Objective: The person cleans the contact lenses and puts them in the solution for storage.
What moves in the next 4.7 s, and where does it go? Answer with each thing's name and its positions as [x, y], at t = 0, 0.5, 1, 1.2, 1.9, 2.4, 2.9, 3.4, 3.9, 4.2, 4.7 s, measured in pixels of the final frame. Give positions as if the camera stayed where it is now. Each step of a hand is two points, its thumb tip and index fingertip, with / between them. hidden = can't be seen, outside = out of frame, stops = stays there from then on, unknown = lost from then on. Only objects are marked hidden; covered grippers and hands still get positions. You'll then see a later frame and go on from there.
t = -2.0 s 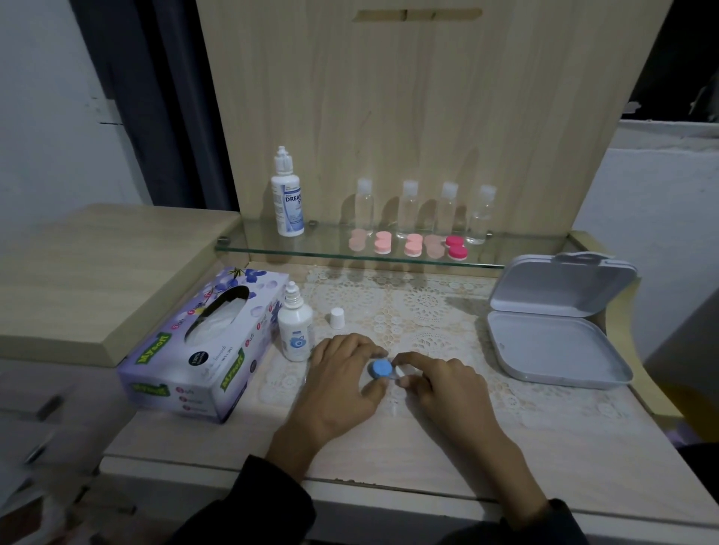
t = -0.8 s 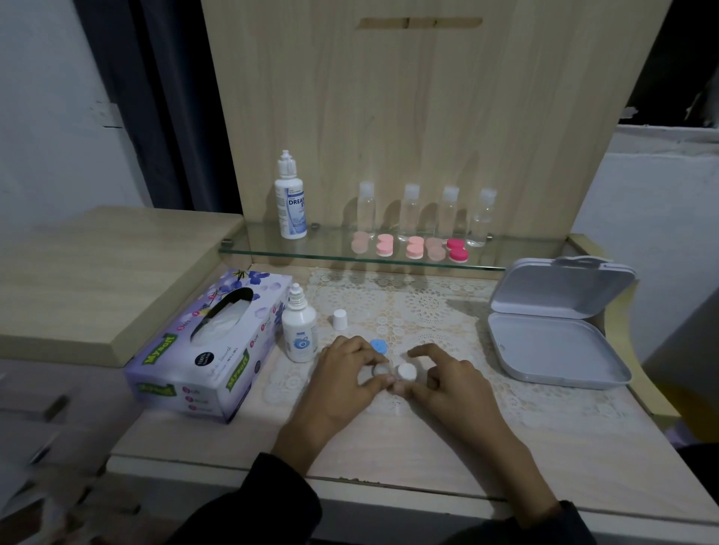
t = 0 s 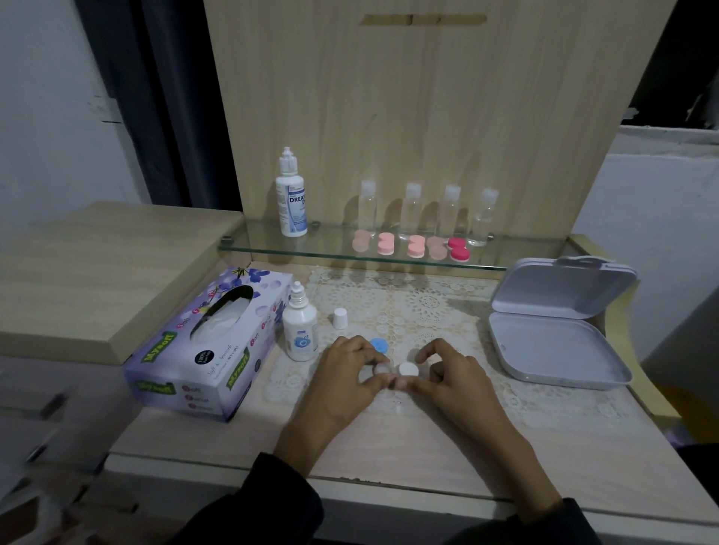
white lens case cap: [408, 369] [408, 368] [408, 368] [417, 345] stops
clear contact lens case base: [394, 372] [395, 372] [394, 372] [394, 372] [399, 371] [537, 336] [528, 333] [415, 368] [404, 376] stops
white tissue: hidden hidden hidden hidden hidden hidden hidden hidden hidden [239, 306] [230, 269]
left hand: [394, 371]/[392, 359] [397, 372]/[392, 359] [396, 372]/[393, 360] [396, 373]/[391, 360] [395, 380]/[375, 343] [390, 377]/[371, 339] [386, 374]/[371, 340] [377, 367]/[374, 344] [229, 292]/[242, 297] [224, 307]/[232, 315] [199, 248]/[192, 246]
right hand: [391, 377]/[416, 360] [403, 373]/[401, 352] [413, 374]/[397, 359] [421, 350]/[409, 336] [401, 376]/[407, 357] [523, 334]/[537, 325] [543, 348]/[539, 328] [424, 375]/[425, 358] [412, 387]/[415, 362] stops

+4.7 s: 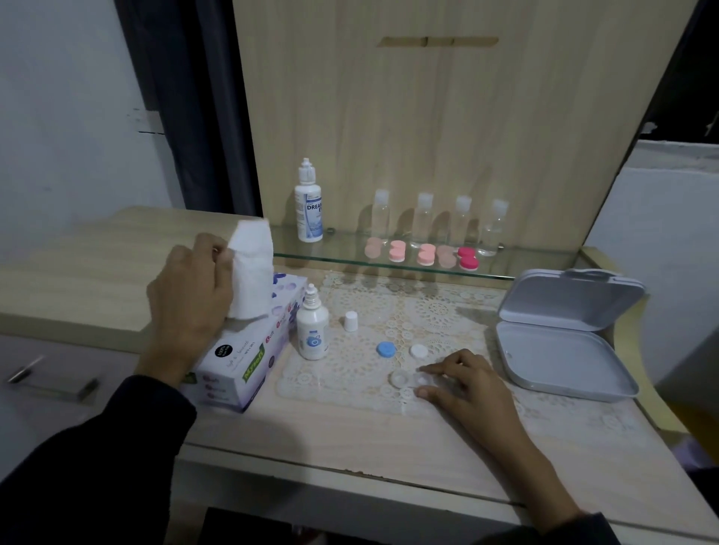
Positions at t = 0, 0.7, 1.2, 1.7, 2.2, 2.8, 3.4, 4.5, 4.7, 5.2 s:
white tissue: [250, 270] [405, 362] [405, 359] [394, 358] [406, 375] [393, 349] [459, 361] [421, 379] [422, 379] [442, 369]
left hand: [223, 249]/[217, 248] [413, 387]/[412, 378] [393, 395]/[407, 378] [401, 371]/[403, 361] [404, 384]/[412, 373] [401, 357]/[409, 342] [406, 388]/[410, 365] stops
right hand: [417, 388]/[420, 366] [417, 388]/[422, 370] [415, 385]/[419, 368] [416, 383]/[416, 366] [418, 383]/[414, 366] [413, 383]/[420, 333] [468, 349]/[461, 326] [411, 374]/[413, 371] [409, 371]/[408, 368] [426, 367]/[424, 365]

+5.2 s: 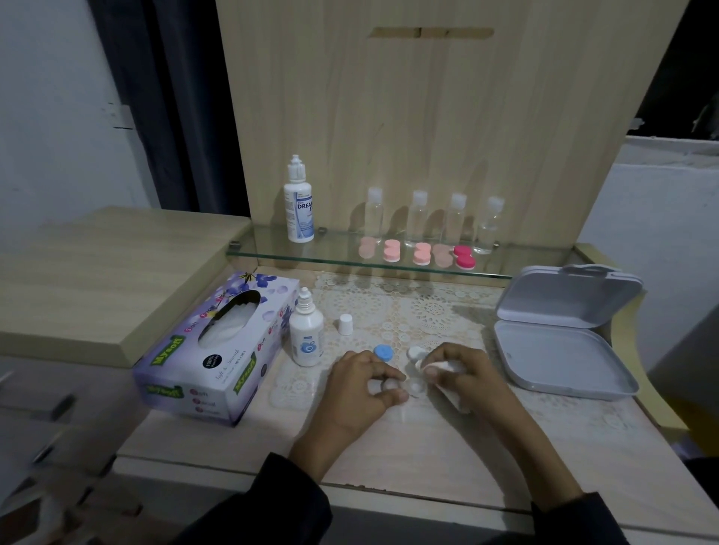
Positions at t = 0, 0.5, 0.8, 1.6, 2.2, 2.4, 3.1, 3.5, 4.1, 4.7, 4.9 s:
clear contact lens case base: [403, 385] [400, 386] [400, 386] [402, 378] [388, 373] [388, 377] [389, 378] [399, 374] [395, 373] [391, 377] [391, 377]
white tissue: [443, 373] [421, 383] [422, 380] [447, 374] [409, 369] [405, 374] [405, 379] [450, 375] [444, 375] [309, 389] [192, 433]
left hand: [411, 392]/[409, 375] [408, 391]/[408, 372] [410, 391]/[409, 372] [394, 363]/[396, 370] [381, 357]/[390, 364] [381, 358]/[392, 365] [381, 360]/[390, 367] [384, 362]/[393, 365] [388, 376]/[398, 361] [215, 443]/[237, 430] [89, 482]/[118, 459]
right hand: [426, 371]/[424, 369] [409, 379]/[407, 372] [411, 382]/[410, 377] [422, 369]/[423, 370] [401, 373]/[403, 374] [390, 376]/[395, 377] [394, 388]/[399, 383] [432, 370]/[433, 373] [430, 365]/[424, 363] [292, 384]/[288, 385] [177, 423]/[176, 421]

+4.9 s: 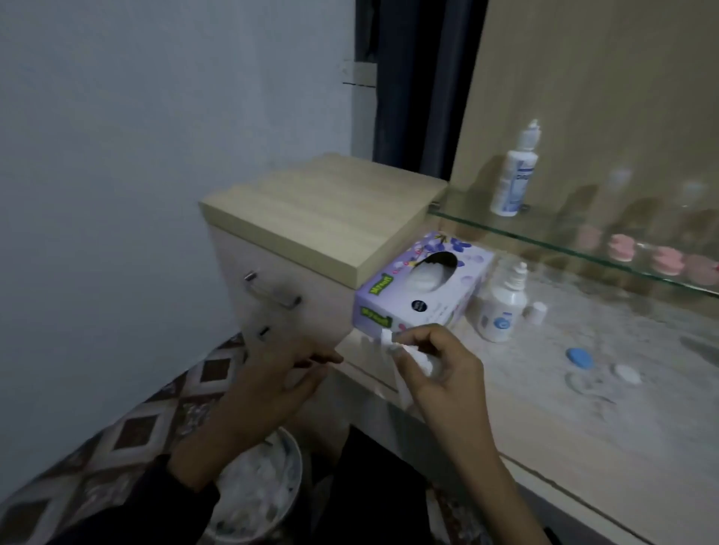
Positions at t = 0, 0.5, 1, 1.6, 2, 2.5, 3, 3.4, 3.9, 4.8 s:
white tissue: [410, 362] [230, 404] [226, 455] hidden hidden hidden hidden hidden hidden hidden
small white solution bottle: [502, 309] [502, 309] [502, 309] [502, 309] [502, 309] [502, 309] [496, 306] [531, 344] stops
left hand: [328, 367]/[342, 358] [194, 388]/[208, 381] [199, 395]/[215, 389] [399, 344]/[414, 344] [574, 380]/[577, 356] [591, 379]/[597, 363] [521, 327]/[496, 278] [532, 361]/[547, 319] [524, 361]/[548, 328] [526, 358]/[547, 330]
right hand: [395, 348]/[396, 347] [222, 385]/[233, 386] [245, 382]/[237, 378] [433, 353]/[423, 346] [602, 377]/[609, 360] [599, 393]/[604, 375] [605, 397]/[610, 375] stops

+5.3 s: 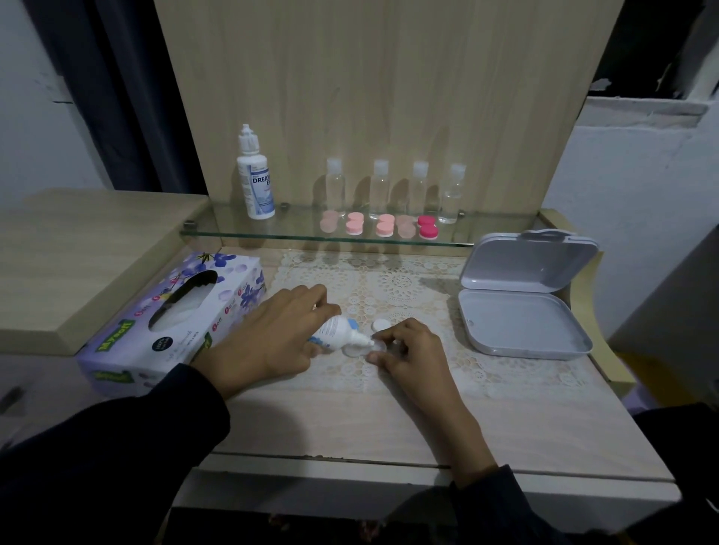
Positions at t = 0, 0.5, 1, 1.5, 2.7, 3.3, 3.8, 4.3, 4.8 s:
blue lens case cap: [353, 324] [353, 324] [353, 324] [353, 324] [352, 340] stops
small white solution bottle: [333, 333] [336, 328] [322, 328] [272, 303] stops
left hand: [316, 350]/[336, 314] [309, 352]/[335, 319] [326, 343]/[328, 306] [293, 314]/[269, 286] [359, 343]/[362, 329] [348, 350]/[368, 325] [351, 353]/[369, 337] [359, 348]/[363, 326] [361, 351]/[361, 336]

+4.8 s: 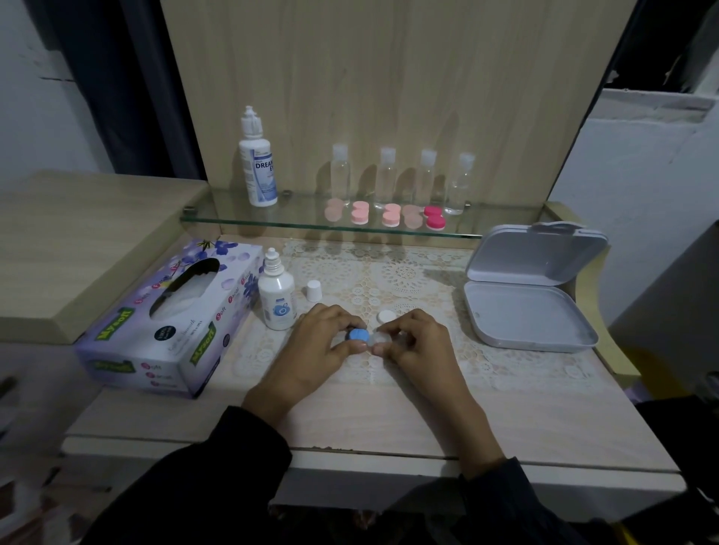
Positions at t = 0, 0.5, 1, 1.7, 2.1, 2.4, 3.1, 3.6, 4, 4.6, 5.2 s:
blue lens case cap: [358, 335] [358, 334] [359, 334] [358, 335] [358, 334] [358, 334] [358, 334] [379, 311] [457, 184] [456, 212] [456, 211]
white lens case cap: [386, 316] [387, 320] [377, 336] [381, 336] [381, 336] [380, 337] [381, 339] [389, 326] [462, 197] [460, 209] [459, 221]
clear contact lens case base: [372, 339] [370, 340] [369, 340] [370, 341] [370, 341] [369, 341] [370, 342] [383, 322] [459, 194] [456, 219] [458, 220]
left hand: [367, 342]/[366, 328] [369, 344]/[366, 326] [369, 343]/[366, 325] [370, 343]/[365, 326] [368, 344]/[365, 326] [368, 343]/[365, 325] [368, 339]/[365, 319] [363, 335]/[346, 301] stops
right hand: [370, 346]/[376, 327] [391, 321]/[378, 314] [387, 339]/[369, 328] [372, 342]/[380, 328] [370, 344]/[379, 330] [376, 342]/[371, 324] [373, 344]/[372, 329] [380, 327]/[391, 323] [455, 194]/[470, 192] [454, 219]/[481, 214] [378, 276]/[375, 267]

